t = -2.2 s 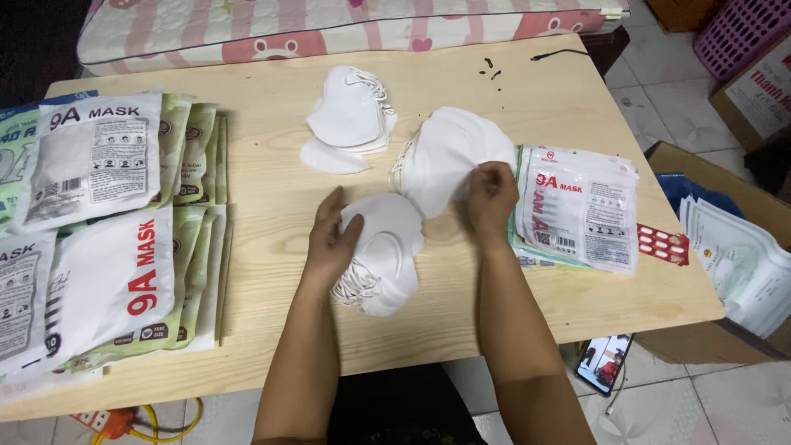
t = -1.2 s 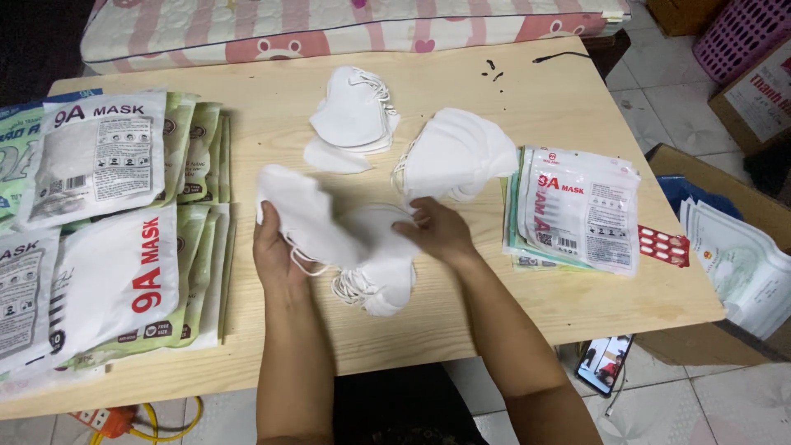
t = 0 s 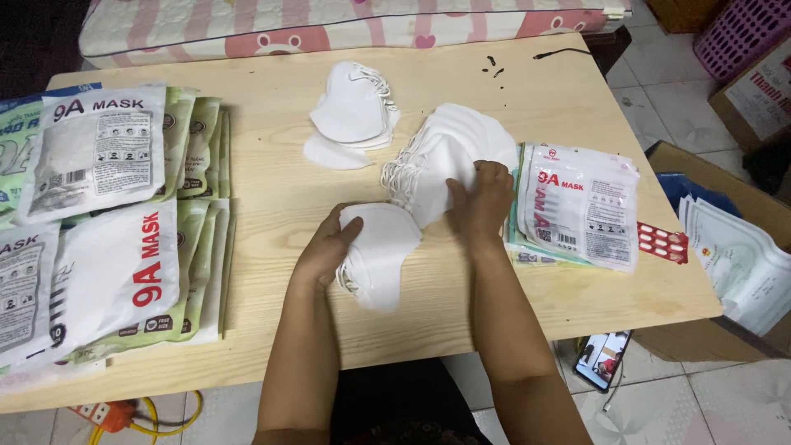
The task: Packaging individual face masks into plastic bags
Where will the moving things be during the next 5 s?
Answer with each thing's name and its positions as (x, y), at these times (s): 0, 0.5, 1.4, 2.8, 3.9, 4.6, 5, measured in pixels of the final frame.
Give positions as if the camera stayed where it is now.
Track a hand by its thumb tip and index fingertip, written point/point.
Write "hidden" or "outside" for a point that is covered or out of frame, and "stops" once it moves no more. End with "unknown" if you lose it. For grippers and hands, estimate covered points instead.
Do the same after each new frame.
white face mask: (442, 183) (412, 233) hidden hidden hidden hidden hidden
white face mask: hidden hidden hidden (445, 176) (402, 233) hidden hidden
right hand: (453, 181)/(476, 168) (417, 205)/(421, 195) (447, 190)/(481, 162) (404, 211)/(399, 196) (407, 227)/(417, 193) (452, 183)/(465, 169) (456, 186)/(478, 164)

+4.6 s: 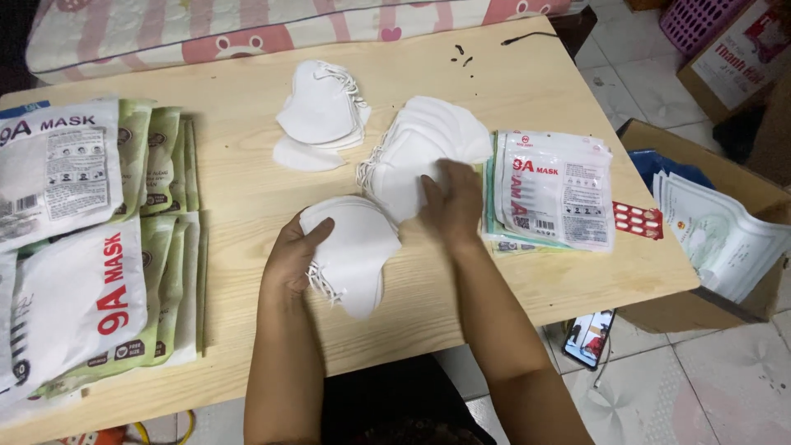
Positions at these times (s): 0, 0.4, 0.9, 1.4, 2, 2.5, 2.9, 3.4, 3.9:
stack of white face masks: (350, 251) (352, 254) (345, 253) (350, 248) (353, 250) (359, 271) (362, 258) (380, 277) (363, 262)
white face mask: (408, 179) (411, 176) (415, 203) hidden hidden hidden hidden hidden hidden
left hand: (333, 220)/(328, 204) (337, 223)/(332, 206) (331, 222)/(329, 208) (324, 210)/(329, 205) (310, 204)/(325, 202) (339, 239)/(318, 208) (304, 252)/(330, 257) (342, 250)/(358, 244) (345, 249)/(344, 237)
right hand: (425, 178)/(437, 163) (430, 180)/(450, 157) (440, 170)/(447, 161) (373, 220)/(376, 203) (372, 218)/(373, 208) (386, 256)/(371, 240) (379, 285)/(384, 272) (390, 275)/(384, 270) (403, 246)/(385, 224)

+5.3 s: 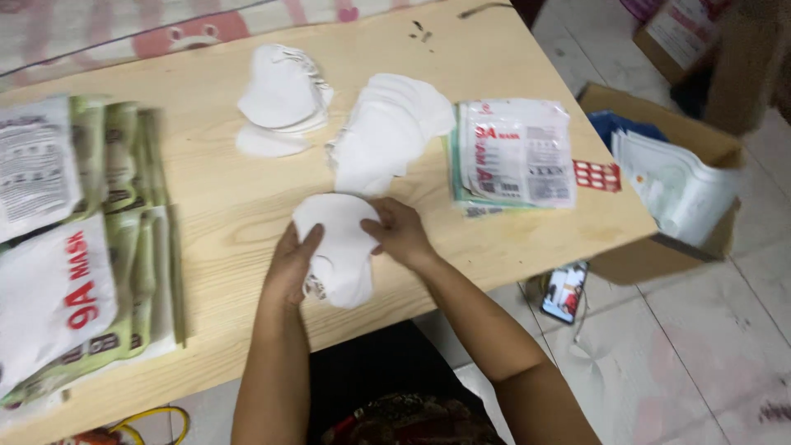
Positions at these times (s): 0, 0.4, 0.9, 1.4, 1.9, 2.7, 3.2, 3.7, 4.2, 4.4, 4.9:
stack of white face masks: (337, 246) (348, 273) (336, 243) (344, 271) (323, 257) (322, 231) (313, 238) stops
left hand: (321, 223)/(311, 209) (326, 248)/(314, 228) (291, 241)/(312, 232) (276, 258)/(314, 230) (310, 251)/(303, 227) (277, 202)/(308, 207) (268, 188)/(296, 207) (272, 184)/(296, 206) stops
right hand: (361, 223)/(365, 203) (373, 250)/(352, 241) (354, 261)/(366, 247) (361, 260)/(351, 239) (371, 230)/(370, 187) (322, 254)/(328, 223) (343, 243)/(336, 225) (345, 239)/(331, 233) (339, 241)/(328, 221) (339, 242)/(325, 231) (339, 246)/(329, 232)

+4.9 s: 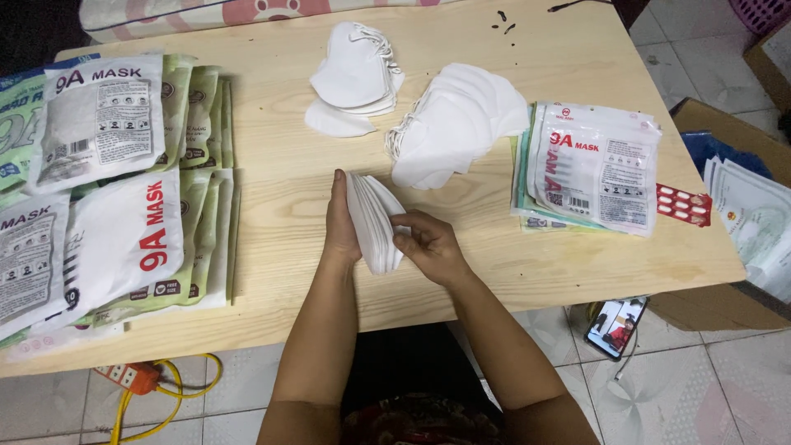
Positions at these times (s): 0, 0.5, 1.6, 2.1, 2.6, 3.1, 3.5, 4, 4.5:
right hand: (397, 236)/(390, 220) (395, 235)/(388, 215) (406, 225)/(397, 204) (394, 236)/(393, 211) (389, 241)/(386, 218) (400, 235)/(388, 224) (404, 233)/(394, 213) (402, 233)/(397, 210) (397, 238)/(391, 220)

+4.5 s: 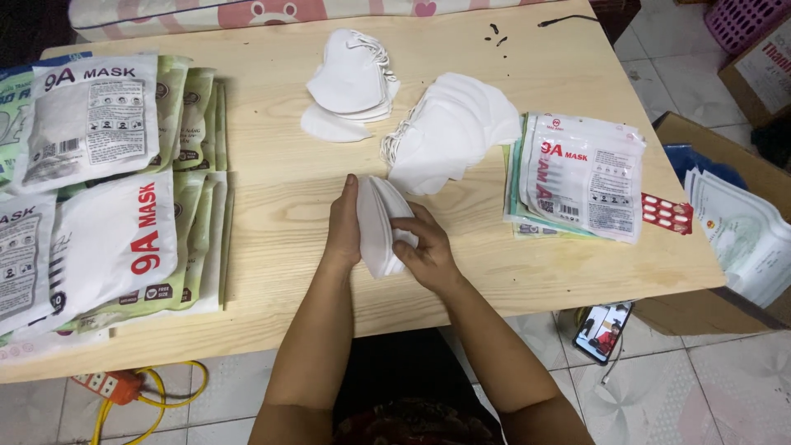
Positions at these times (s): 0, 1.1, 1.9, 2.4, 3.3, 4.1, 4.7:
stack of white face masks: (384, 225) (386, 225) (396, 224) (413, 217) (394, 245) (335, 250) (233, 289)
white 9A MASK plastic bag with red lettering: (583, 176) (583, 176) (583, 176) (583, 176) (583, 176) (588, 175) (387, 260)
left hand: (354, 178)/(372, 195) (356, 180)/(375, 192) (366, 184)/(381, 197) (377, 193)/(347, 172) (404, 275)/(398, 249) (361, 260)/(371, 296) (281, 291)/(272, 282)
right hand: (394, 241)/(388, 223) (400, 234)/(387, 222) (393, 241)/(415, 182) (423, 220)/(427, 197) (422, 263)/(431, 217) (551, 217)/(548, 210) (350, 263)/(338, 241)

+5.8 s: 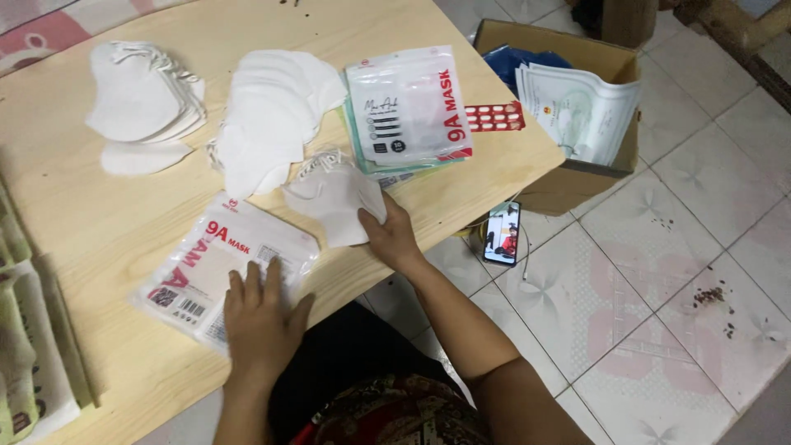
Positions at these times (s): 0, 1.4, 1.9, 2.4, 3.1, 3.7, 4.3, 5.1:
stack of white face masks: (336, 198) (338, 200) (340, 207) (336, 205) (334, 207) (327, 215) (285, 258) (295, 257)
white 9A MASK plastic bag with red lettering: (227, 269) (185, 275) (183, 296) (100, 232) (161, 271) (201, 279) (183, 284) (194, 269)
left hand: (311, 299)/(273, 260) (273, 266)/(233, 242) (239, 293)/(239, 290) (128, 301)/(94, 304) (206, 305)/(180, 292) (256, 279)/(248, 275) (240, 278)/(239, 276) (259, 276)/(256, 275)
right hand: (362, 211)/(363, 188) (358, 211)/(360, 193) (366, 212)/(371, 196) (368, 214)/(367, 195) (366, 215)/(366, 199) (354, 226)/(356, 202) (324, 263)/(308, 232) (323, 267)/(324, 246)

